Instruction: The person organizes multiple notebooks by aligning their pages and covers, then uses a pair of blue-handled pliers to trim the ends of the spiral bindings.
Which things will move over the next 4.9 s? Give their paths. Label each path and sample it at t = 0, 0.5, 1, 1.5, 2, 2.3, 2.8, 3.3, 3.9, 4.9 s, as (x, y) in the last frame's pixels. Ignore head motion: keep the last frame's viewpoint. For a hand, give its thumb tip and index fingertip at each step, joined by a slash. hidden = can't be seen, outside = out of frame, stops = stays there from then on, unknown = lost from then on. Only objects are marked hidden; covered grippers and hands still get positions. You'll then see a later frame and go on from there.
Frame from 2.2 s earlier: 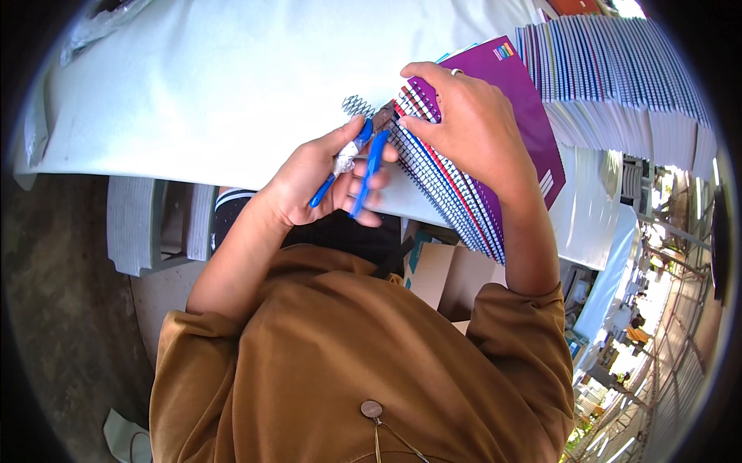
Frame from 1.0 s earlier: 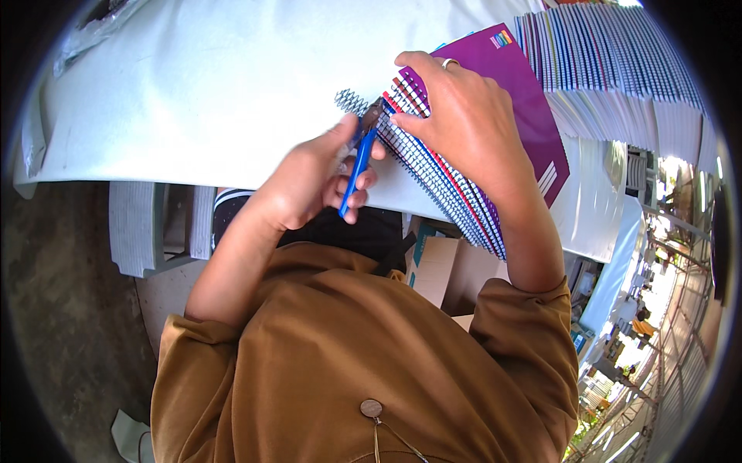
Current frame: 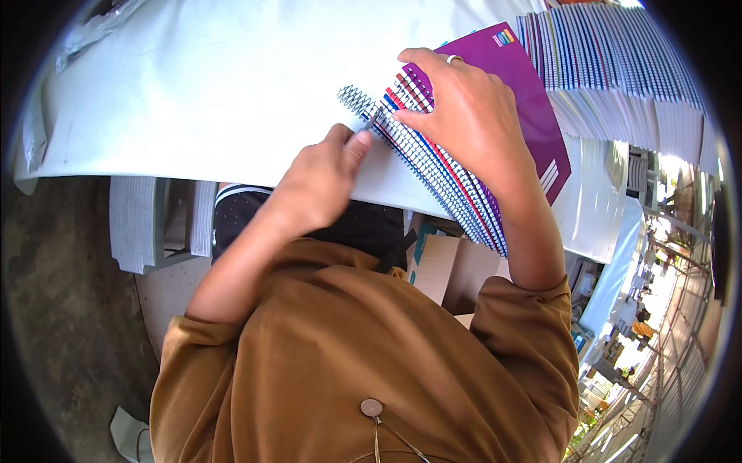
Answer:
blue-handled pliers: (365, 127) (354, 157) (368, 154) (371, 156) (368, 160) (365, 157) (361, 157) (353, 154) (342, 154) (358, 151)
small stack of spiral notebooks with purple top cover: (499, 137) (486, 124) stops
left hand: (364, 130)/(363, 160) (347, 121)/(388, 162) (362, 120)/(398, 156) (361, 121)/(393, 156) (362, 125)/(395, 160) (357, 123)/(392, 155) (351, 129)/(379, 159) (343, 125)/(371, 156) (334, 118)/(361, 148) (345, 124)/(376, 154)
right hand: (408, 111)/(412, 58) (437, 59)/(424, 23) (361, 103)/(371, 88) (357, 107)/(365, 88) (358, 108)/(363, 86) (355, 105)/(359, 84) (349, 113)/(347, 93) (331, 110)/(329, 90) (314, 103)/(316, 90) (347, 109)/(346, 91)

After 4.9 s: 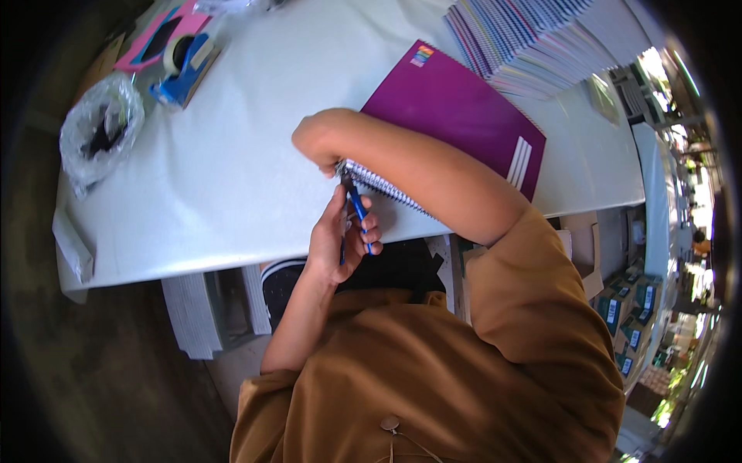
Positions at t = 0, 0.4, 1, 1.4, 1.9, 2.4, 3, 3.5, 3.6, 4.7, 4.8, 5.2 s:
blue-handled pliers: (351, 205) (353, 204) (354, 210) (352, 212) (348, 210) (346, 213) (340, 213) (194, 198) (186, 197) (330, 217) (341, 213) (342, 211)
bunch of black spiral wire offcuts: hidden hidden hidden hidden hidden hidden hidden (222, 89) (184, 44) hidden hidden hidden
left hand: (333, 188)/(366, 203) (341, 183)/(372, 203) (344, 188)/(377, 207) (337, 193)/(379, 207) (336, 188)/(369, 204) (334, 190)/(370, 206) (330, 192)/(356, 208) (215, 200)/(192, 201) (205, 200)/(180, 200) (314, 198)/(358, 200) (327, 194)/(373, 201) (332, 189)/(366, 207)

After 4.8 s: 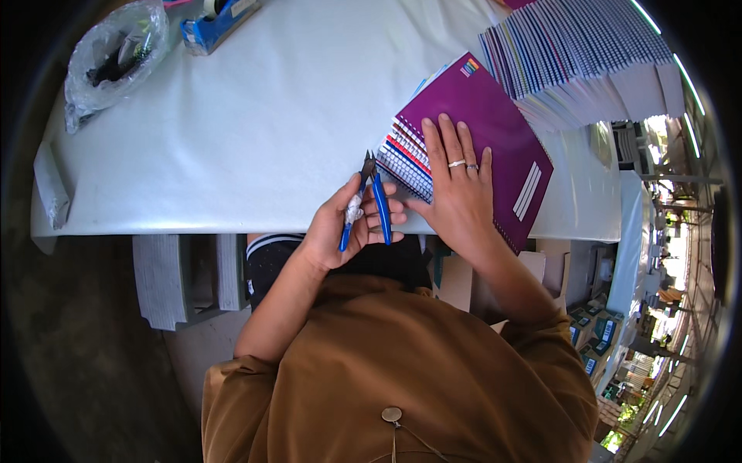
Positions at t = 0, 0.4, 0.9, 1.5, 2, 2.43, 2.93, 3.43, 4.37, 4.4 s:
blue-handled pliers: (368, 194) (365, 194) (366, 198) (363, 176) (361, 200) (353, 194) (354, 195) (362, 171) (213, 134) (213, 134)
small stack of spiral notebooks with purple top cover: (473, 148) (475, 151) (471, 154) (468, 162) (466, 168) (468, 167) (471, 166) (473, 165) (493, 153) (494, 153)
left hand: (350, 174)/(394, 190) (354, 170)/(384, 195) (349, 171)/(390, 196) (370, 177)/(353, 196) (358, 169)/(377, 198) (346, 163)/(373, 197) (346, 164)/(377, 196) (368, 175)/(349, 184) (339, 93)/(354, 93) (343, 92)/(360, 95)
right hand: (414, 195)/(426, 123) (421, 177)/(431, 118) (406, 164)/(407, 117) (403, 170)/(407, 117) (400, 147)/(409, 122) (397, 162)/(392, 132) (396, 166)/(394, 131) (401, 165)/(393, 129) (520, 229)/(514, 197) (518, 233)/(514, 200)

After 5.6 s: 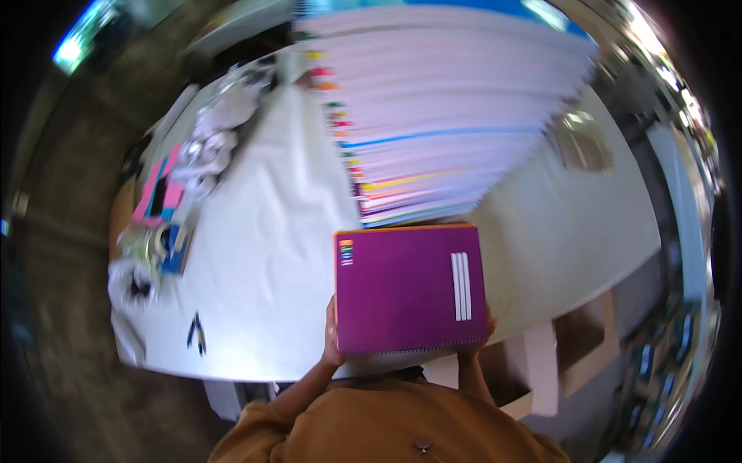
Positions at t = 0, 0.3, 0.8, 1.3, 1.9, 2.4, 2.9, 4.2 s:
blue-handled pliers: (197, 332) (197, 332) (197, 332) (170, 325) (160, 329) stops
clear plastic wrapping sheet: (141, 241) (141, 241) (141, 241) (141, 241) (155, 232) (162, 225) (121, 236) (301, 292)
left hand: (332, 324)/(342, 293) (339, 314)/(344, 287) (306, 309)/(289, 289) (185, 326)/(176, 318) (133, 237)/(131, 243) (132, 236)/(132, 236) (98, 234)/(102, 237) (178, 270)/(164, 277)
right hand: (496, 318)/(476, 292) (494, 300)/(475, 283) (470, 294)/(458, 281) unknown

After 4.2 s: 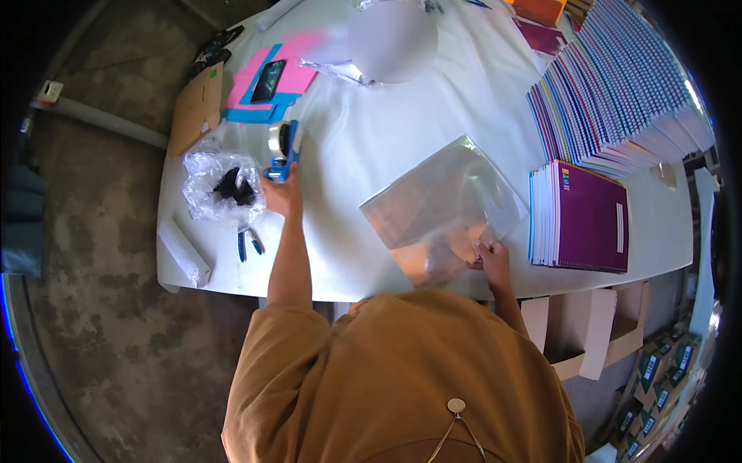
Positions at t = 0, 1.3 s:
clear plastic wrapping sheet: (443, 211) (403, 199)
blue tape dispenser: (283, 150) (241, 163)
left hand: (294, 164)/(268, 172) (303, 210)/(296, 210)
right hand: (478, 240)/(476, 244) (504, 173)/(491, 184)

